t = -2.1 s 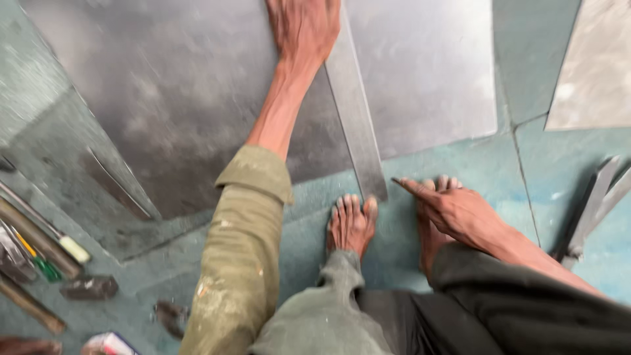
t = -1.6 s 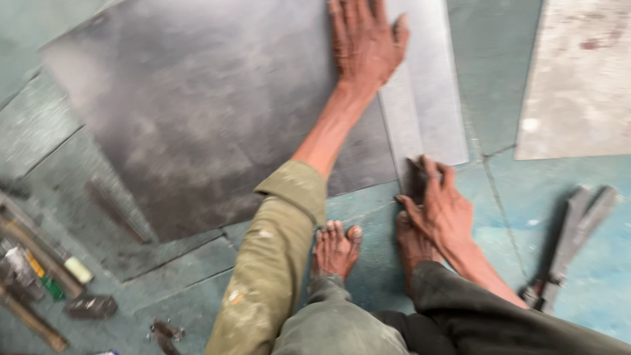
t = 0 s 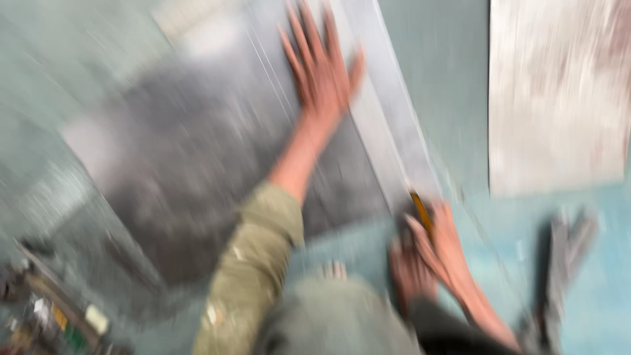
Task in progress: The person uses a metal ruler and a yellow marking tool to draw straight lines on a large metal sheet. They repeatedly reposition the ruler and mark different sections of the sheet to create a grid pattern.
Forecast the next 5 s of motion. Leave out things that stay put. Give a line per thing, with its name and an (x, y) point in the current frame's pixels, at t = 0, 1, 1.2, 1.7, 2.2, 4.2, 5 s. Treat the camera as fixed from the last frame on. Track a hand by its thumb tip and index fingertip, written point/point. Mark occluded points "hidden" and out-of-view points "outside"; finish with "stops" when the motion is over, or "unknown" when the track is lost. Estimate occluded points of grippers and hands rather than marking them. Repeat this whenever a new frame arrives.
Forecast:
L-shaped steel ruler: (367, 108) (371, 126) (371, 124) (369, 113) (405, 110) (380, 119) (388, 108)
yellow marking tool: (421, 209) (428, 229) (440, 213) (436, 217) (445, 208) (438, 209) (464, 218)
left hand: (361, 36)/outside (342, 28)/outside (344, 27)/outside (360, 36)/outside (394, 44)/(364, 2) (352, 33)/outside (367, 44)/(340, 0)
right hand: (411, 211)/(420, 188) (445, 242)/(436, 212) (451, 227)/(442, 194) (447, 242)/(445, 213) (429, 238)/(451, 201) (456, 234)/(446, 203) (471, 242)/(465, 214)

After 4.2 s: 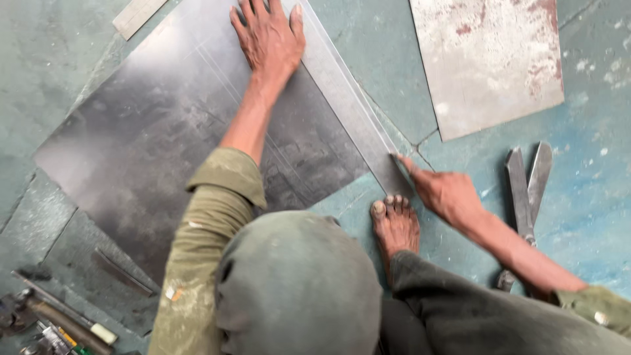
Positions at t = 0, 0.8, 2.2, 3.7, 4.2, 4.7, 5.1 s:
L-shaped steel ruler: (333, 84) (341, 76) (175, 121) (203, 83) (232, 47) (223, 35) (229, 38)
yellow marking tool: (398, 159) (422, 165) (424, 7) hidden outside outside outside
large grey metal sheet: (212, 123) (212, 123) (268, 92) (325, 86) stops
left hand: (295, 8)/outside (312, 21)/outside (208, 185)/(210, 180) (185, 152)/(164, 134) (194, 89)/(166, 67) (152, 114)/(130, 103) (160, 105)/(137, 92)
right hand: (418, 180)/(404, 151) (433, 186)/(422, 160) (412, 39)/(417, 41) (372, 209)/(381, 187) (362, 226)/(370, 209) (369, 117)/(374, 96) (428, 6)/outside

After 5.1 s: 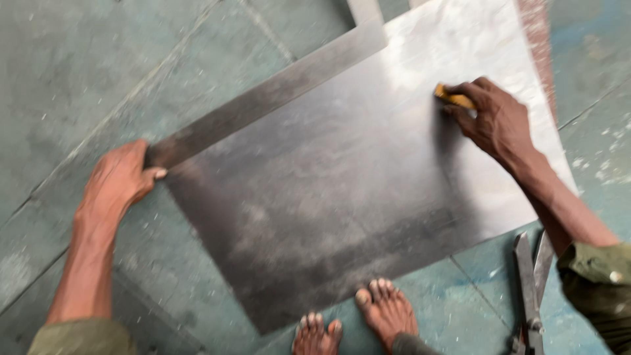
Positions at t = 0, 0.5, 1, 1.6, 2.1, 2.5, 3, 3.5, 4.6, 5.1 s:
L-shaped steel ruler: (251, 106) (272, 103) (276, 112) (279, 110) (276, 109) (276, 106) (272, 103) (254, 128) (190, 161) (157, 189)
yellow marking tool: (455, 97) (324, 121) (312, 123) (314, 121) (313, 120) (315, 118) (299, 122) hidden (316, 78) (310, 117)
left hand: (165, 167)/(141, 151) (174, 166)/(155, 148) (182, 171)/(164, 151) (162, 146)/(168, 151) (168, 147)/(169, 150) (169, 147)/(168, 146) (166, 145)/(167, 147) (154, 170)/(141, 166) (141, 257)/(131, 254) (195, 176)/(149, 142)
right hand: (455, 113)/(458, 97) (329, 135)/(324, 123) (304, 128)/(311, 118) (305, 128)/(312, 119) (306, 127)/(311, 118) (306, 123)/(312, 114) (290, 129)/(293, 117) (308, 121)/(312, 110) (316, 97)/(312, 80) (294, 142)/(297, 125)

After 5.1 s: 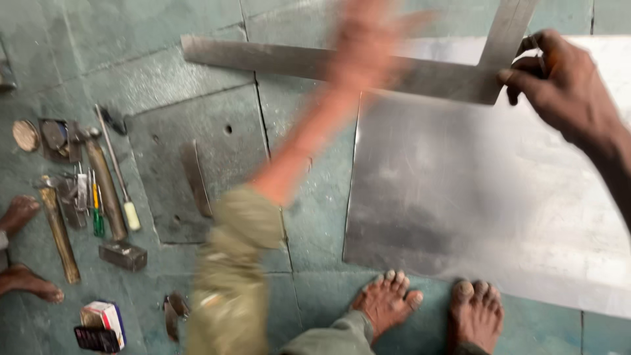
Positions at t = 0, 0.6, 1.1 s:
L-shaped steel ruler: (340, 66) (377, 97) (348, 90)
yellow marking tool: (548, 61) (585, 108) outside
left hand: (392, 67)/(375, 13) (341, 92)/(329, 74) (338, 131)/(317, 119)
right hand: (508, 81)/(519, 66) (543, 123)/(546, 105) (493, 275)/(507, 262)

